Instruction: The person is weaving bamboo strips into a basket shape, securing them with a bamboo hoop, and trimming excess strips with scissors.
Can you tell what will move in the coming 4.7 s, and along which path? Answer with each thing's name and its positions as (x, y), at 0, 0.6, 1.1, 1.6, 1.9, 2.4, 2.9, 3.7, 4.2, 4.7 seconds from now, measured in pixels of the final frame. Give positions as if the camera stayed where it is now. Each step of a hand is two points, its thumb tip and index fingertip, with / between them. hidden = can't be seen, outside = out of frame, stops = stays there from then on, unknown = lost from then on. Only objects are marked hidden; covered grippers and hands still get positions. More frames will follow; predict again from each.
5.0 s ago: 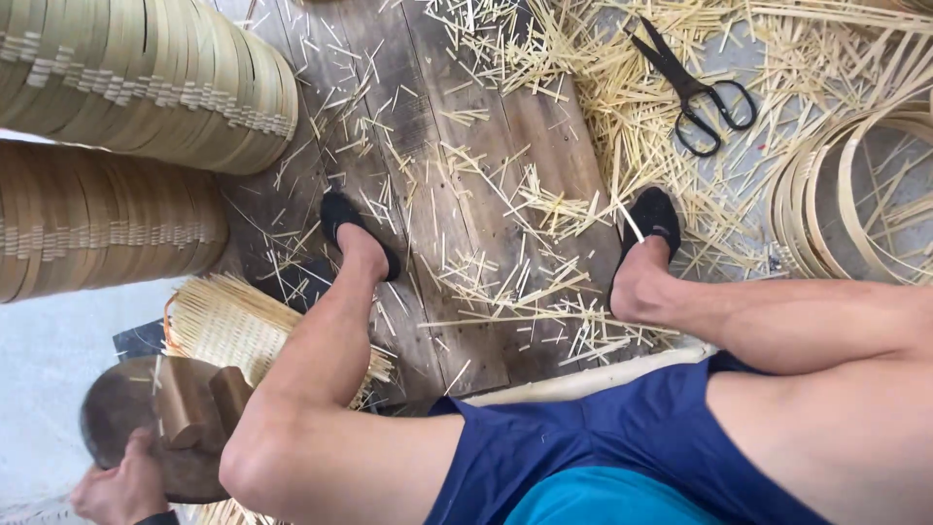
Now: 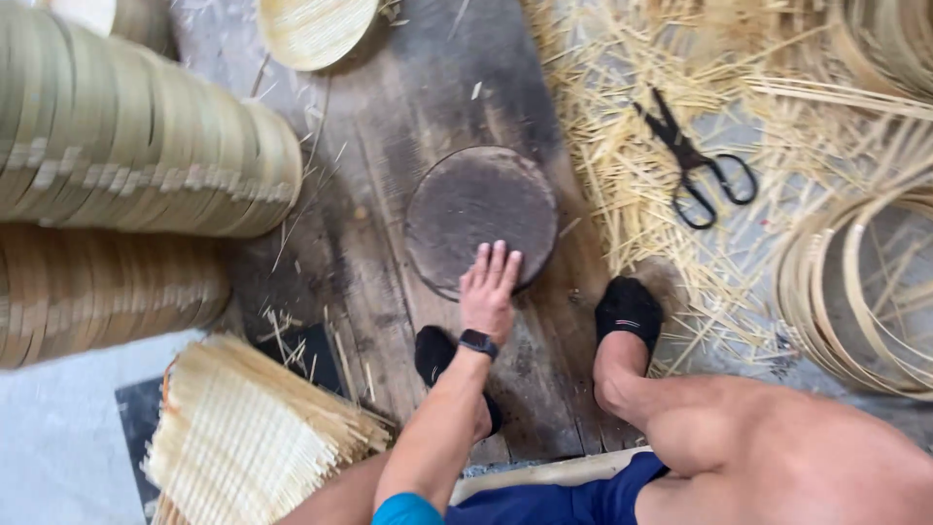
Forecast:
round dark wooden mold with two handles: (481, 223) (472, 224) (466, 204) (466, 204) (466, 204) hidden hidden hidden hidden hidden
woven bamboo mat: (248, 435) (248, 435) (231, 429) (192, 444) (82, 477) (502, 212) (511, 213) (513, 208) (520, 208) (512, 213)
left hand: (495, 283)/(513, 251) (320, 327)/(261, 326) (266, 401)/(259, 419) (237, 401)/(231, 414) (103, 411)/(107, 410) (467, 328)/(481, 294) (428, 258)/(421, 257) (503, 303)/(529, 242) (518, 319)/(529, 244) (517, 321)/(526, 242)

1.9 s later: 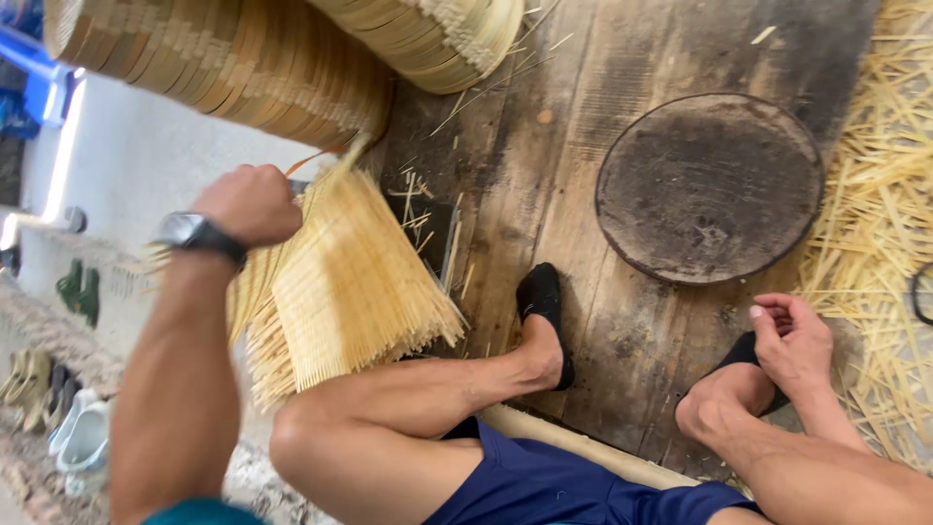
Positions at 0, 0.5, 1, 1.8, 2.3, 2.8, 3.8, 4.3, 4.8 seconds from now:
woven bamboo mat: (255, 255) (761, 221) (739, 221) (749, 218) (759, 222) (745, 222) (727, 236) stops
thin bamboo hoop: hidden hidden hidden hidden outside outside outside outside (828, 274)
left hand: (287, 206)/(286, 205) (625, 313)/(662, 289) (605, 213)/(594, 207) (665, 305)/(747, 264) (675, 331)/(745, 266) (673, 332)/(743, 261) (904, 382)/outside (672, 147)/(705, 162) (643, 163)/(649, 190)
right hand: (758, 310)/(763, 302) outside/(867, 235) (847, 269)/(847, 253) (855, 284)/(862, 273) outside outside outside outside outside

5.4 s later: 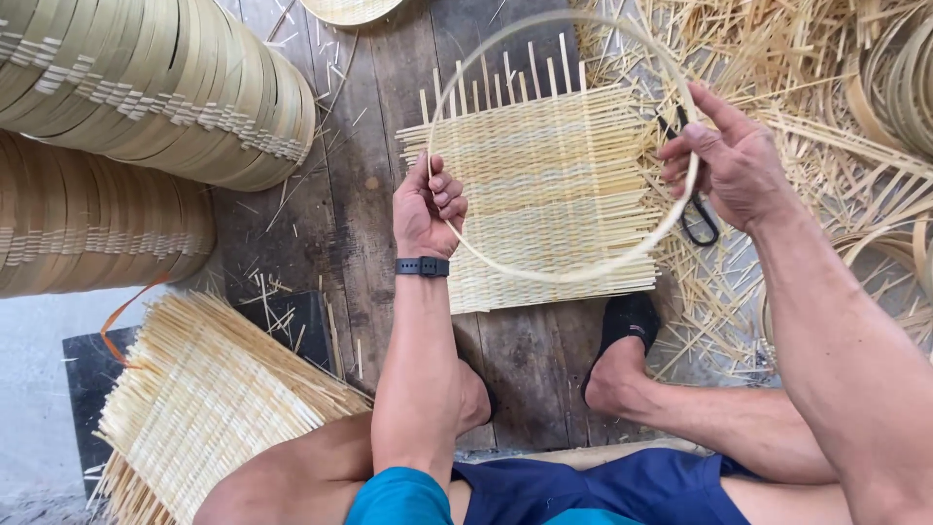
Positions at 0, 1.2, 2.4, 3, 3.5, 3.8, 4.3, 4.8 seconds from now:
woven bamboo mat: (536, 197) (536, 197) (536, 197) (539, 165) (537, 157) (539, 176) (535, 192) (535, 190)
thin bamboo hoop: (561, 146) (533, 204) (525, 202) (541, 188) (538, 178) (540, 189) (535, 201) (537, 197)
left hand: (416, 154)/(433, 164) (446, 224)/(441, 219) (448, 205)/(433, 198) (514, 89)/(513, 83) (517, 86)/(515, 92) (521, 79)/(507, 108) (517, 90)/(503, 122) (469, 87)/(462, 89)
right hand: (689, 125)/(681, 87) (617, 186)/(627, 179) (568, 201)/(582, 157) (505, 267)/(503, 211) (534, 110)/(533, 85) (544, 88)/(546, 98) (575, 89)/(576, 126) (480, 95)/(492, 105)

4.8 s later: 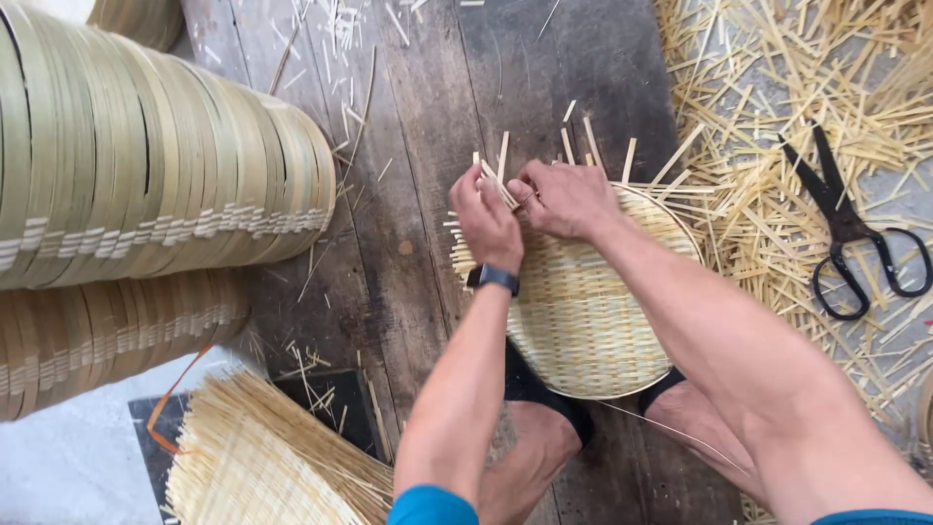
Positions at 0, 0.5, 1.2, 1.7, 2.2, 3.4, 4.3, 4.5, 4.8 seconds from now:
round dark wooden mold with two handles: hidden hidden hidden hidden (601, 280) (597, 323) (600, 313) (600, 311) (608, 312)
woven bamboo mat: (586, 289) (596, 293) (562, 255) (569, 293) (599, 277) (595, 324) (599, 315) stops
thin bamboo hoop: (589, 289) (603, 293) (562, 255) (569, 293) (599, 282) (595, 324) (599, 315) stops
large black scissors: (845, 226) (845, 226) (845, 226) (845, 226) (845, 226) (803, 277) (756, 332) (746, 307) (723, 275)
left hand: (494, 186)/(487, 176) (488, 226)/(494, 245) (463, 281)/(449, 280) (464, 285)/(477, 276) (458, 275)/(490, 263) (592, 382)/(608, 285) (655, 353)/(649, 311) (641, 354)/(650, 313) (634, 355)/(651, 312)
right hand: (509, 195)/(525, 190) (502, 219)/(526, 204) (862, 288)/(881, 265) (659, 287)/(692, 274) (768, 240)/(727, 259) (768, 325)/(774, 330) (747, 355)/(789, 350) (749, 328)/(782, 320) (731, 308)/(772, 290)

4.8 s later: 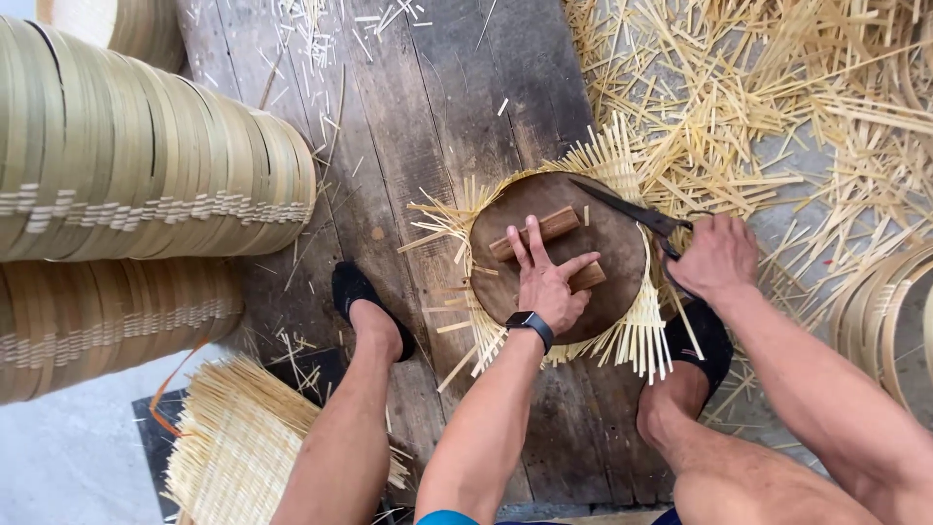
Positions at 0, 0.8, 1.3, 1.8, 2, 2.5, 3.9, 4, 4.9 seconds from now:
round dark wooden mold with two handles: (558, 258) (557, 273) (561, 278) (558, 282) (561, 280) (562, 285) (546, 289) (545, 289) (534, 280)
woven bamboo mat: (558, 262) (554, 277) (557, 278) (555, 283) (558, 281) (559, 284) (546, 286) (545, 287) (534, 279)
thin bamboo hoop: (558, 262) (557, 275) (560, 280) (558, 285) (560, 283) (561, 287) (546, 290) (545, 291) (533, 280)
large black scissors: (663, 225) (693, 229) (686, 225) (685, 231) (639, 213) (632, 210) (634, 222) stops
left hand: (584, 295)/(594, 255) (573, 326)/(588, 302) (596, 261)/(511, 236) (613, 291)/(532, 228) (611, 294)/(534, 229) (599, 325)/(557, 238) (548, 328)/(580, 296) (543, 329)/(577, 302) (579, 269)/(500, 254)
right hand: (676, 256)/(711, 237) (701, 249)/(734, 234) (699, 247)/(738, 229) (699, 244)/(730, 233) (665, 238)/(697, 211) (662, 239)/(691, 209) (650, 247)/(676, 211) (655, 249)/(677, 217) (649, 249)/(670, 210)

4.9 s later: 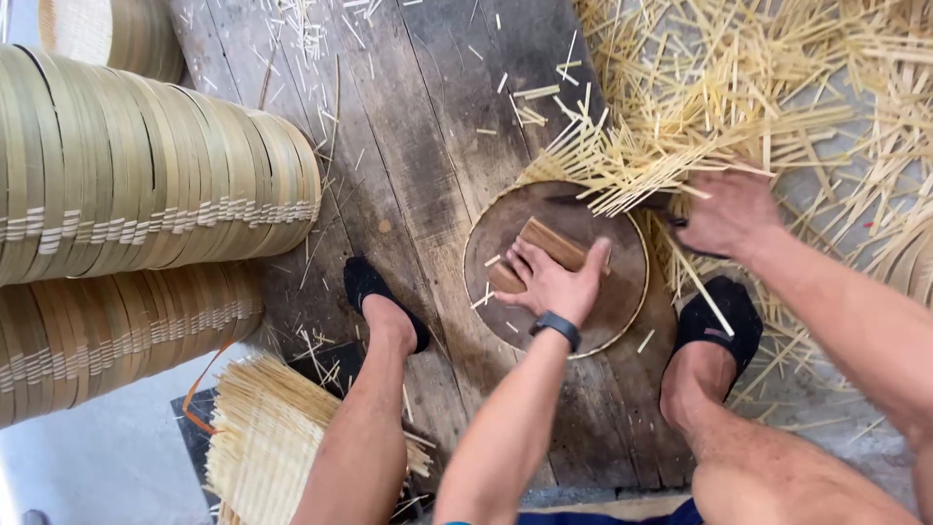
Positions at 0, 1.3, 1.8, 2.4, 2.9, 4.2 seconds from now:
round dark wooden mold with two handles: (555, 268) (556, 277) (557, 279) (560, 280) (561, 280) (584, 287)
woven bamboo mat: (555, 267) (556, 277) (557, 279) (560, 280) (561, 280) (584, 287)
thin bamboo hoop: (555, 268) (556, 277) (557, 279) (560, 280) (561, 280) (584, 287)
large black scissors: (659, 203) (680, 201) (662, 202) (841, 248) (858, 150) (784, 195)
left hand: (603, 254)/(519, 243) (591, 334)/(565, 244) (575, 347)/(579, 257) (577, 347)/(589, 261) (577, 342)/(587, 260) (601, 200)/(581, 197)
right hand: (677, 226)/(699, 182) (700, 210)/(711, 172) (705, 218)/(717, 198) (820, 273)/(873, 284) (841, 163)/(875, 159) (664, 260)/(672, 262)

